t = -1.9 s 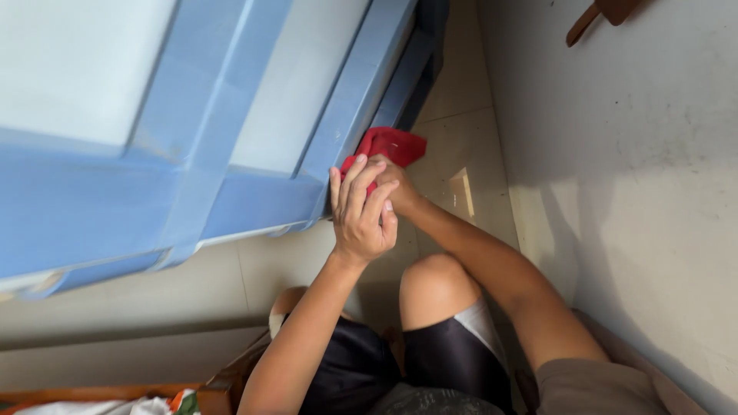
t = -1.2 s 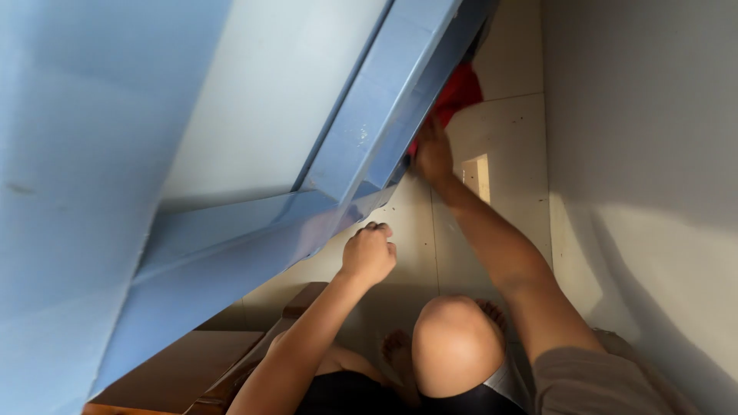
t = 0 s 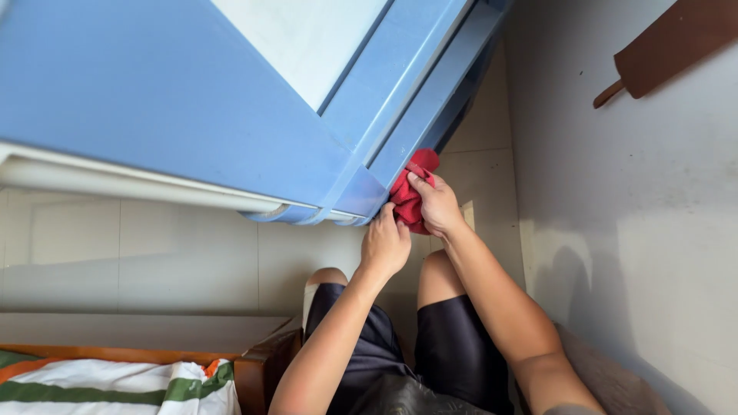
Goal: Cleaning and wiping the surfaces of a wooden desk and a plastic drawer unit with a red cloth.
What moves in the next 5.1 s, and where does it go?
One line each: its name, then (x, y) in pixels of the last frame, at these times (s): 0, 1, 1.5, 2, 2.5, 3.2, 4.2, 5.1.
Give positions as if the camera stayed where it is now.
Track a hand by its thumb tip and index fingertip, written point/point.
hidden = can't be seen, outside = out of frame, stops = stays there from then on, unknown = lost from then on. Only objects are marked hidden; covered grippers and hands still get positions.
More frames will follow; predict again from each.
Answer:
red cloth: (412, 190) (423, 168) (482, 94) outside outside hidden hidden hidden
blue plastic drawer unit: (265, 98) (265, 98) (265, 98) (265, 98) (265, 98) (265, 98) (265, 98) outside
left hand: (401, 222)/(393, 203) (379, 239)/(376, 228) (427, 197)/(432, 175) (420, 190)/(426, 180) (425, 187)/(427, 172) unknown
right hand: (412, 175)/(401, 168) (392, 153)/(382, 144) (363, 119)/(359, 80) outside outside unknown

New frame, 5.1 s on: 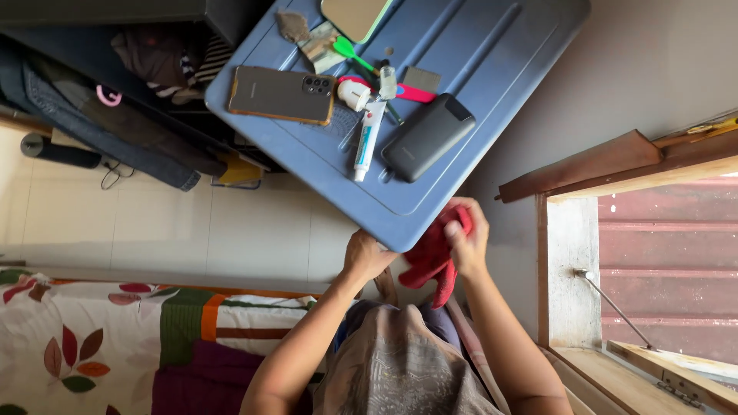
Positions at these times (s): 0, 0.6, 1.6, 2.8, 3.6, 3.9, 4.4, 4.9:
red cloth: (432, 254) (467, 228) (468, 234) (445, 165) (433, 166) (458, 165) (489, 197) (580, 215)
blue plastic drawer unit: (386, 110) (398, 105) (424, 90) (406, 39) (412, 31) (427, 29) (407, 55) (407, 55)
left hand: (405, 246)/(391, 230) (430, 235)/(422, 232) (379, 193)/(356, 185) (344, 115)/(282, 107) (382, 121)/(306, 113) (399, 116)/(320, 115) (438, 185)/(430, 164) (572, 231)/(573, 223)
right hand: (448, 225)/(448, 205) (427, 234)/(462, 194) (484, 199)/(517, 186) (460, 128)/(488, 106) (454, 127)/(507, 116) (471, 121)/(525, 107) (549, 180)/(541, 166) unknown

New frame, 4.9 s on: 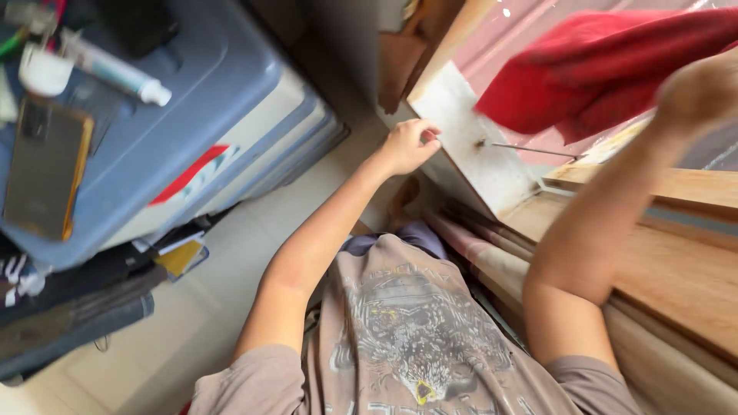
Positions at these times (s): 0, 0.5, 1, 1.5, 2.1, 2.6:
red cloth: (442, 110) (532, 57) (571, 62) (537, 53) (252, 102) (136, 74)
left hand: (437, 143)/(436, 132) (501, 82)/(503, 71) (560, 82)/(572, 27) (542, 56)/(531, 59) (207, 113)/(251, 123) (97, 156)/(128, 146)

